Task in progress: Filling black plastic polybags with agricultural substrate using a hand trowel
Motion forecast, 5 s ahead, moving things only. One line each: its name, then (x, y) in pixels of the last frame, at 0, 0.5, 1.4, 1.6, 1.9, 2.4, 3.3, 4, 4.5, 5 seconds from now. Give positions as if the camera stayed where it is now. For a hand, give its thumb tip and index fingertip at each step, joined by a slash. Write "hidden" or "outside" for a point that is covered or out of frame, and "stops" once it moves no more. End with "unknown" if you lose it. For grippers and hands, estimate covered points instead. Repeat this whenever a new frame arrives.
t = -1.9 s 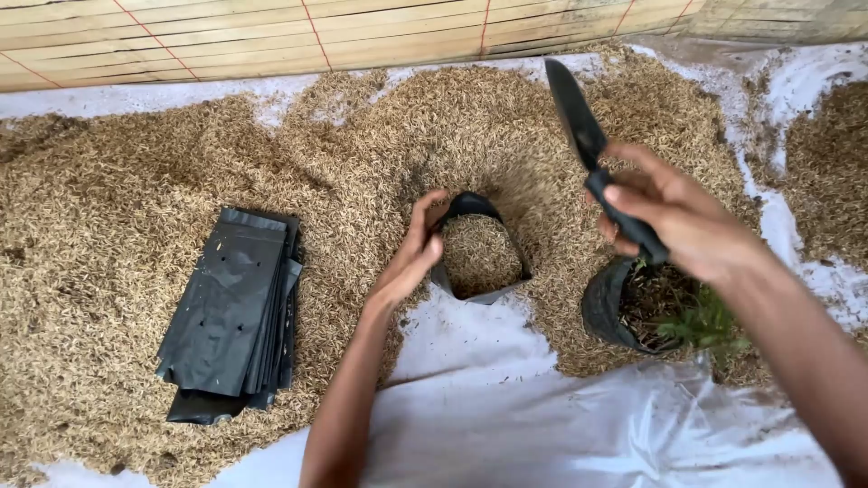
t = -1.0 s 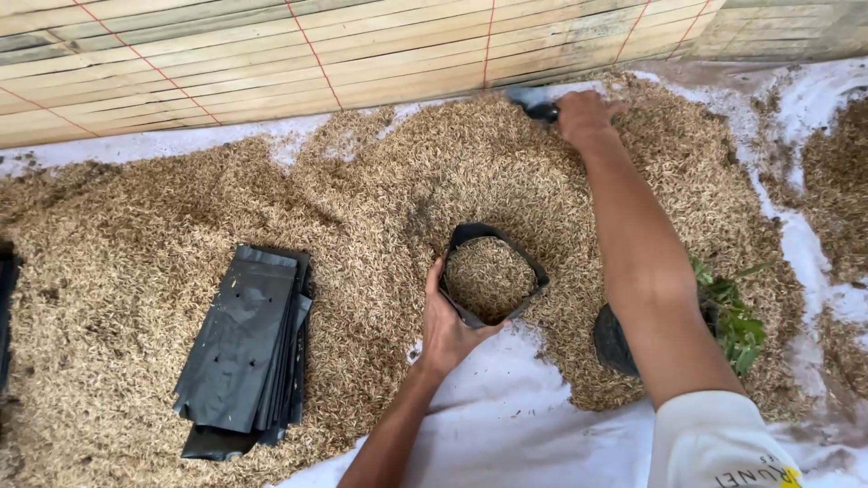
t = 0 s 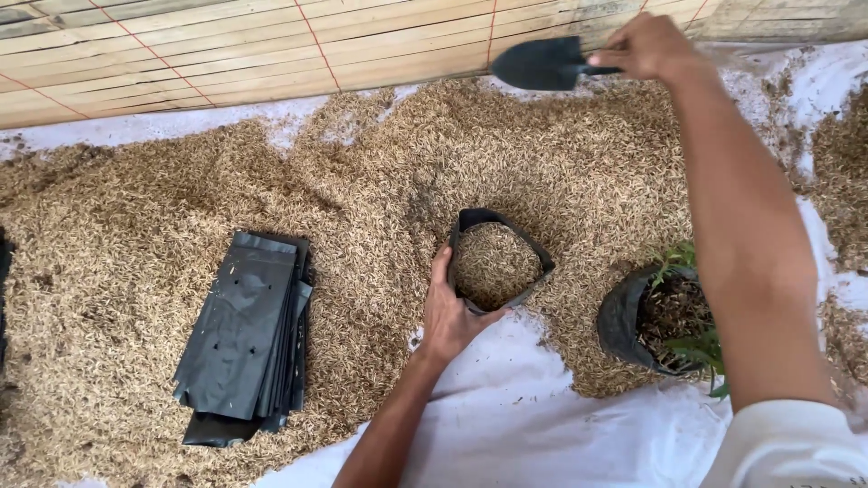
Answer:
black hand trowel: (567, 65) (364, 112) (453, 80) (500, 77) (536, 73) (375, 91) (557, 87) (677, 26) (678, 66) (636, 73)
right hand: (592, 64)/(604, 61) (383, 130)/(387, 134) (423, 128)/(432, 124) (458, 120)/(492, 87) (501, 115)/(533, 78) (383, 135)/(405, 128) (522, 125)/(549, 88) (705, 37)/(736, 58) (717, 91)/(709, 90) (652, 91)/(645, 79)

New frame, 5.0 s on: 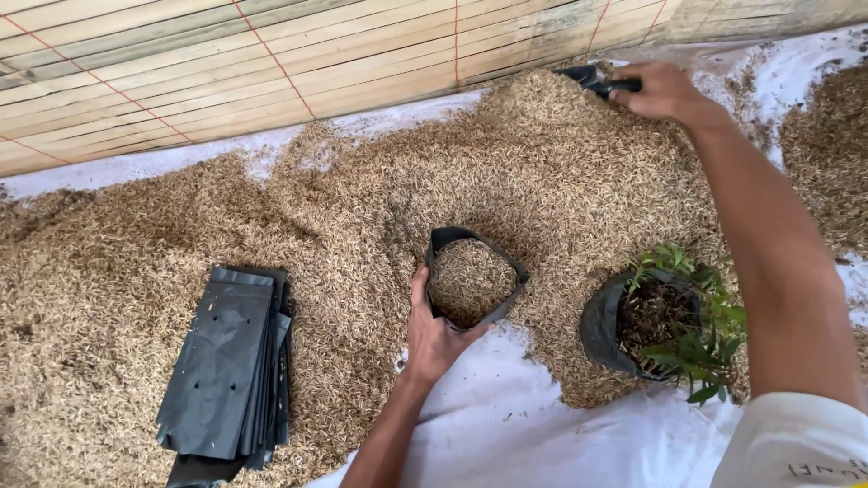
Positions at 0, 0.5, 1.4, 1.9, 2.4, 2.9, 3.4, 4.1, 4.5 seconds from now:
black hand trowel: (597, 81) (594, 66) (477, 87) (451, 105) (389, 109) (426, 97) (346, 135) (626, 71) (553, 96)
right hand: (613, 98)/(606, 86) (634, 77)/(625, 59) (520, 88)/(506, 65) (478, 113)/(469, 115) (431, 109)/(414, 94) (454, 104)/(451, 105) (378, 139)/(368, 127) (663, 75)/(668, 76) (578, 99)/(573, 93)

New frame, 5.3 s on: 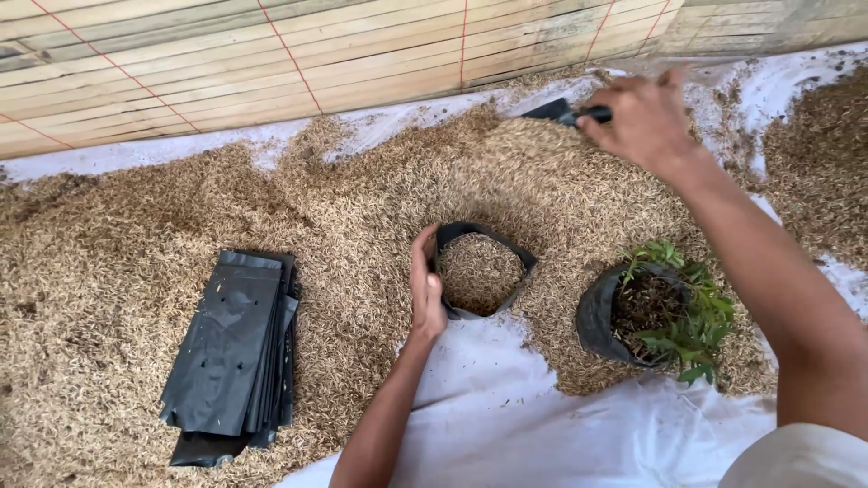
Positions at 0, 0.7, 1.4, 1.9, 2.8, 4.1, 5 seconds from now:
black hand trowel: (563, 114) (593, 115) (530, 223) (548, 143) (482, 100) (549, 112) (578, 220)
left hand: (431, 281)/(435, 226) (430, 268)/(458, 227) (423, 250)/(463, 216) (421, 250)/(459, 217) (427, 250)/(456, 215) (454, 234)/(447, 208) (429, 242)/(453, 214)
right hand: (578, 119)/(588, 107) (606, 115)/(623, 107) (549, 224)/(579, 218) (568, 129)/(582, 106) (507, 107)/(512, 122) (566, 114)/(575, 103) (587, 195)/(631, 225)

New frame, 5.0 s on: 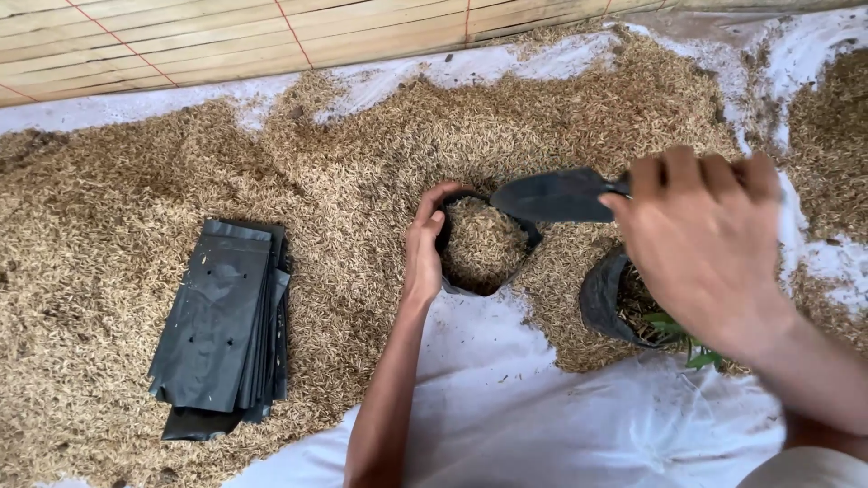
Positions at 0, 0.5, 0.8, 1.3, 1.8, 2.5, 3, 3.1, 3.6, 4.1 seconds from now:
black hand trowel: (597, 197) (721, 218) (626, 237) (605, 242) (580, 206) (568, 194) (564, 211) (575, 207) (555, 210) (602, 204)
left hand: (434, 217)/(458, 186) (434, 218)/(470, 184) (443, 209)/(469, 181) (440, 210)/(466, 182) (418, 206)/(474, 183) (406, 207)/(465, 180) stops
right hand: (609, 168)/(656, 203) (656, 244)/(654, 213) (580, 234)/(610, 197) (571, 231)/(585, 206) (551, 207)/(562, 177) (542, 212)/(552, 185) (536, 209)/(560, 169) (547, 209)/(575, 170) (525, 210)/(549, 170) (576, 191)/(608, 167)

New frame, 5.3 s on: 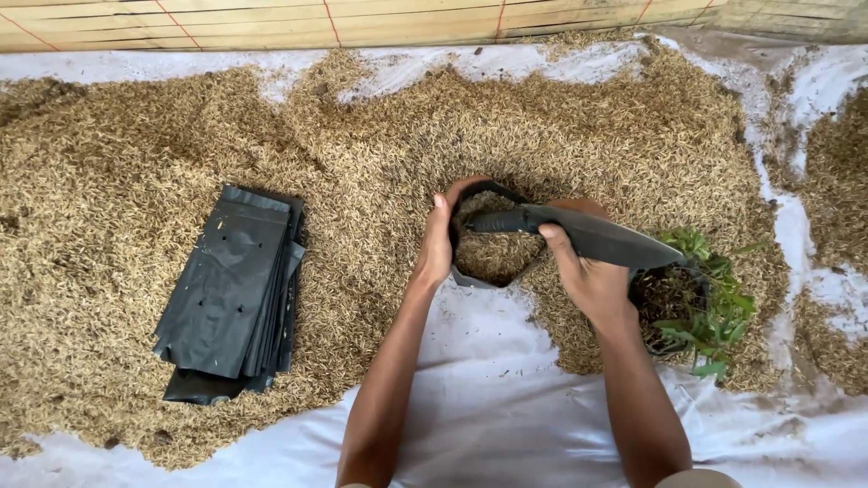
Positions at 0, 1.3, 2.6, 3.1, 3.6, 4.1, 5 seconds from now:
black hand trowel: (572, 230) (626, 175) (585, 210) (569, 202) (591, 209) (585, 220) (560, 196)
right hand: (546, 217)/(542, 223) (548, 217)/(570, 183) (598, 239)/(605, 213) (577, 230)/(581, 203) (617, 244)/(619, 209) (626, 258)/(623, 220) (571, 231)/(572, 207)

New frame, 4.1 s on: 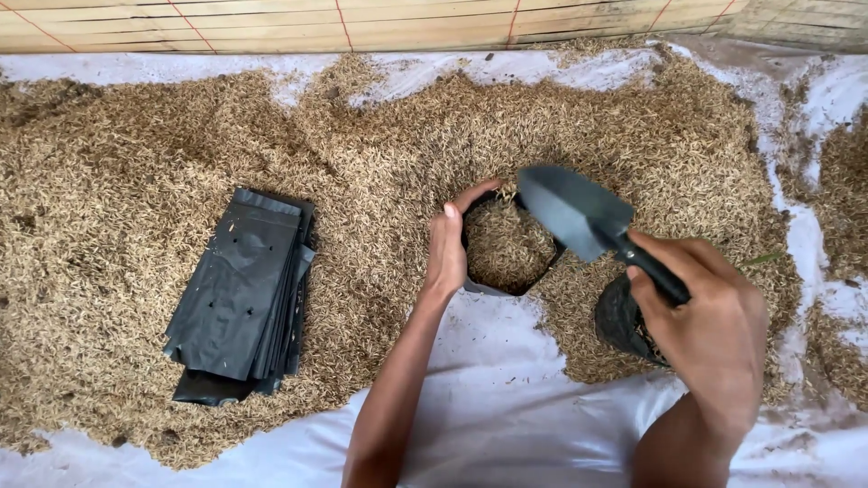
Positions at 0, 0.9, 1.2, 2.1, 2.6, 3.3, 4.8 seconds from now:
black hand trowel: (599, 230) (573, 205) (585, 186) (578, 187) (619, 187) (619, 230) (687, 191)
right hand: (640, 269)/(639, 231) (583, 241)/(585, 216) (619, 199)/(636, 183) (648, 197)/(662, 188) (720, 200)/(720, 201) (700, 219)/(760, 237) (594, 234)/(621, 183)

